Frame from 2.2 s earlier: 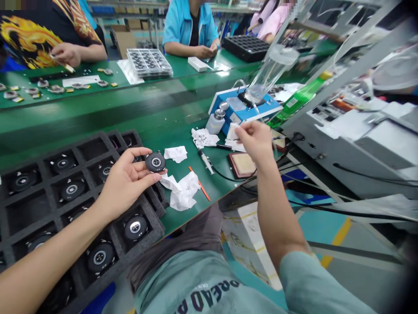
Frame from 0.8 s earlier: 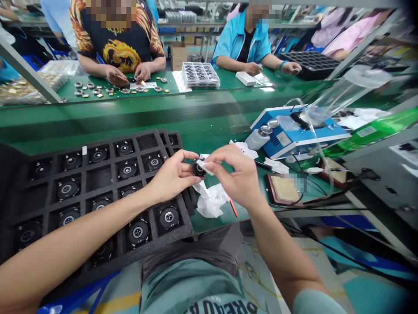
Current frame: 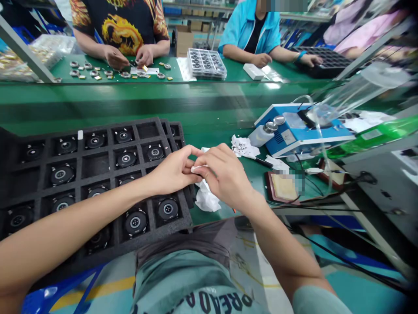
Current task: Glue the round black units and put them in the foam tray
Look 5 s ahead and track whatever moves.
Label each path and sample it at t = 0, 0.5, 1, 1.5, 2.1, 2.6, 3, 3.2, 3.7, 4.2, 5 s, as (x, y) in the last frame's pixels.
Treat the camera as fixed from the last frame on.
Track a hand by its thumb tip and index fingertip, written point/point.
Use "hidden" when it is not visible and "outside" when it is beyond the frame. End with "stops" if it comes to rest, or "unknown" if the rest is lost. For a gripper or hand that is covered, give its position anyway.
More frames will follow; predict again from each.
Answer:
round black unit: hidden hidden (204, 169) (202, 165) (202, 160) (200, 157) (202, 159) (200, 158) (201, 157) (197, 152) (193, 158)
small white wipe: (195, 168) (194, 173) (203, 162) (204, 158) (207, 159) (204, 161) (217, 158) (202, 165) (208, 158) (204, 153) (196, 162)
left hand: (204, 180)/(204, 161) (204, 184)/(206, 162) (205, 183)/(207, 162) (205, 178)/(203, 157) (205, 175)/(201, 152) (204, 174)/(199, 151) (205, 174)/(199, 151) (205, 175)/(200, 152) (204, 173)/(197, 150) (205, 169)/(190, 149) (202, 175)/(195, 153)
right hand: (200, 161)/(199, 167) (199, 163)/(198, 167) (206, 159)/(203, 163) (205, 160)/(205, 165) (211, 156)/(210, 161) (210, 158)/(210, 162) (220, 157)/(221, 161) (207, 162)/(206, 165) (210, 159)/(210, 164) (205, 153)/(204, 158) (200, 160)/(198, 164)

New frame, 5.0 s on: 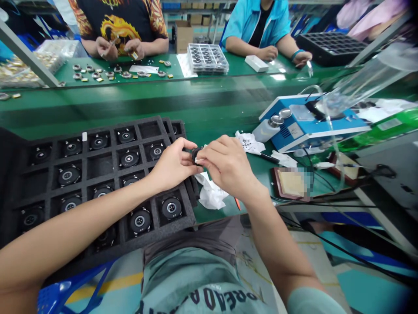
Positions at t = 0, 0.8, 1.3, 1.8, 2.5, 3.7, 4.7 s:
small white wipe: (198, 160) (213, 156) (225, 144) (222, 142) (200, 160) (215, 167) (249, 178)
right hand: (202, 158)/(200, 162) (215, 154)/(214, 159) (222, 144)/(222, 149) (222, 139)/(220, 144) (200, 157)/(200, 163) (219, 166)/(218, 171) (254, 173)/(250, 174)

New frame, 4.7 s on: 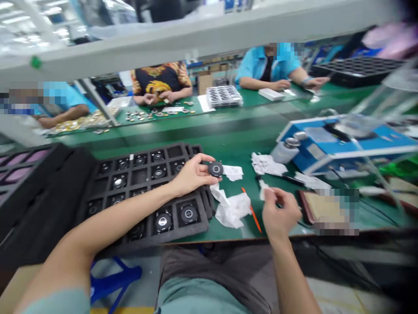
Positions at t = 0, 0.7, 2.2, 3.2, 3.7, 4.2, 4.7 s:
round black unit: (216, 169) (142, 175) stops
round black unit: (157, 156) (157, 156) (161, 154) (213, 181) stops
small white wipe: (264, 192) (263, 196) (260, 193) (270, 189) (275, 188) stops
left hand: (220, 183)/(212, 163) (145, 183)/(139, 171) (165, 149)/(161, 149) (218, 197)/(214, 174) (216, 194)/(218, 172) stops
right hand: (267, 187)/(266, 189) (266, 194)/(267, 194) (264, 190)/(265, 191) (254, 181)/(254, 177) (220, 181)/(215, 182) (216, 182)/(212, 185) (217, 180)/(215, 183)

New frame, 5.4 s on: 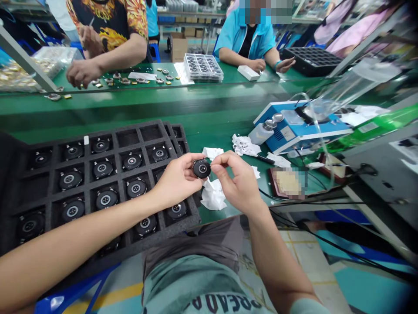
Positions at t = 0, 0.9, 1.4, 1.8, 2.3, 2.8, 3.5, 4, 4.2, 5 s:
round black unit: (202, 168) (204, 176) (201, 168) (199, 169) (206, 178) (202, 169) (207, 156) (209, 156) (208, 158) (207, 163)
glue syringe: (242, 166) (242, 166) (242, 166) (242, 166) (242, 166) (242, 166) (242, 166) (242, 166) (249, 161) (275, 130)
left hand: (206, 183)/(208, 160) (202, 192)/(212, 168) (205, 183)/(208, 159) (203, 184)/(207, 160) (202, 194)/(215, 174) (207, 186)/(208, 160) (218, 168)/(204, 147) (218, 169)/(204, 148) (217, 170)/(204, 150) (213, 176)/(207, 155)
right hand: (214, 165)/(213, 169) (189, 136)/(186, 139) (208, 169)/(203, 171) (206, 170)/(204, 175) (188, 148)/(183, 153) (219, 153)/(218, 155) (294, 159)/(286, 155) (248, 174)/(250, 166) (259, 168)/(257, 159) (289, 120)/(263, 120)

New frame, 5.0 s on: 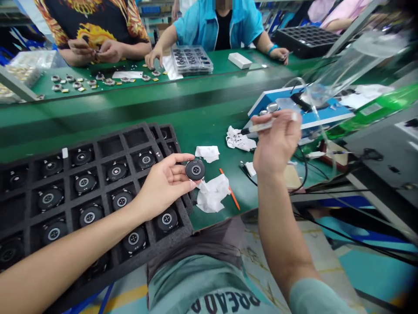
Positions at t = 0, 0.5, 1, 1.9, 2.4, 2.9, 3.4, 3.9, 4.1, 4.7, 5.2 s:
glue syringe: (268, 125) (262, 154) (258, 154) (255, 154) (254, 155) (253, 155) (253, 157) (252, 157) (252, 157) (255, 158) (257, 157)
right hand: (282, 115)/(253, 116) (356, 111)/(278, 171) (299, 127)/(275, 168) (314, 128)/(270, 169) (303, 127)/(267, 169) (301, 125)/(265, 170) (305, 128)/(264, 171) (311, 132)/(263, 173) (318, 128)/(264, 172) (305, 127)/(268, 173) (316, 126)/(272, 169)

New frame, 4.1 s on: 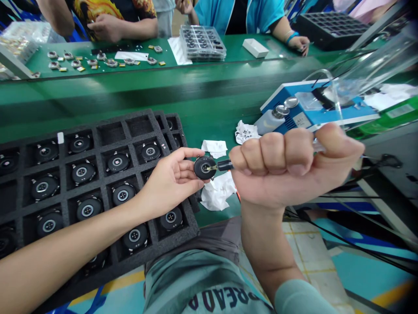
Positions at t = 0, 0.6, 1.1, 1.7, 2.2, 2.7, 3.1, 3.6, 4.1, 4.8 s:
glue syringe: (272, 155) (275, 157) (278, 156) (280, 150) (277, 148) (278, 148) (280, 150) (280, 149) (281, 150) (282, 153)
right hand: (387, 124)/(291, 175) (365, 121)/(297, 176) (386, 121)/(301, 172) (391, 117)/(298, 167) (402, 103)/(298, 163) (406, 107)/(300, 164) (411, 98)/(303, 165) (380, 112)/(300, 166) (397, 111)/(302, 166) (373, 123)/(304, 170)

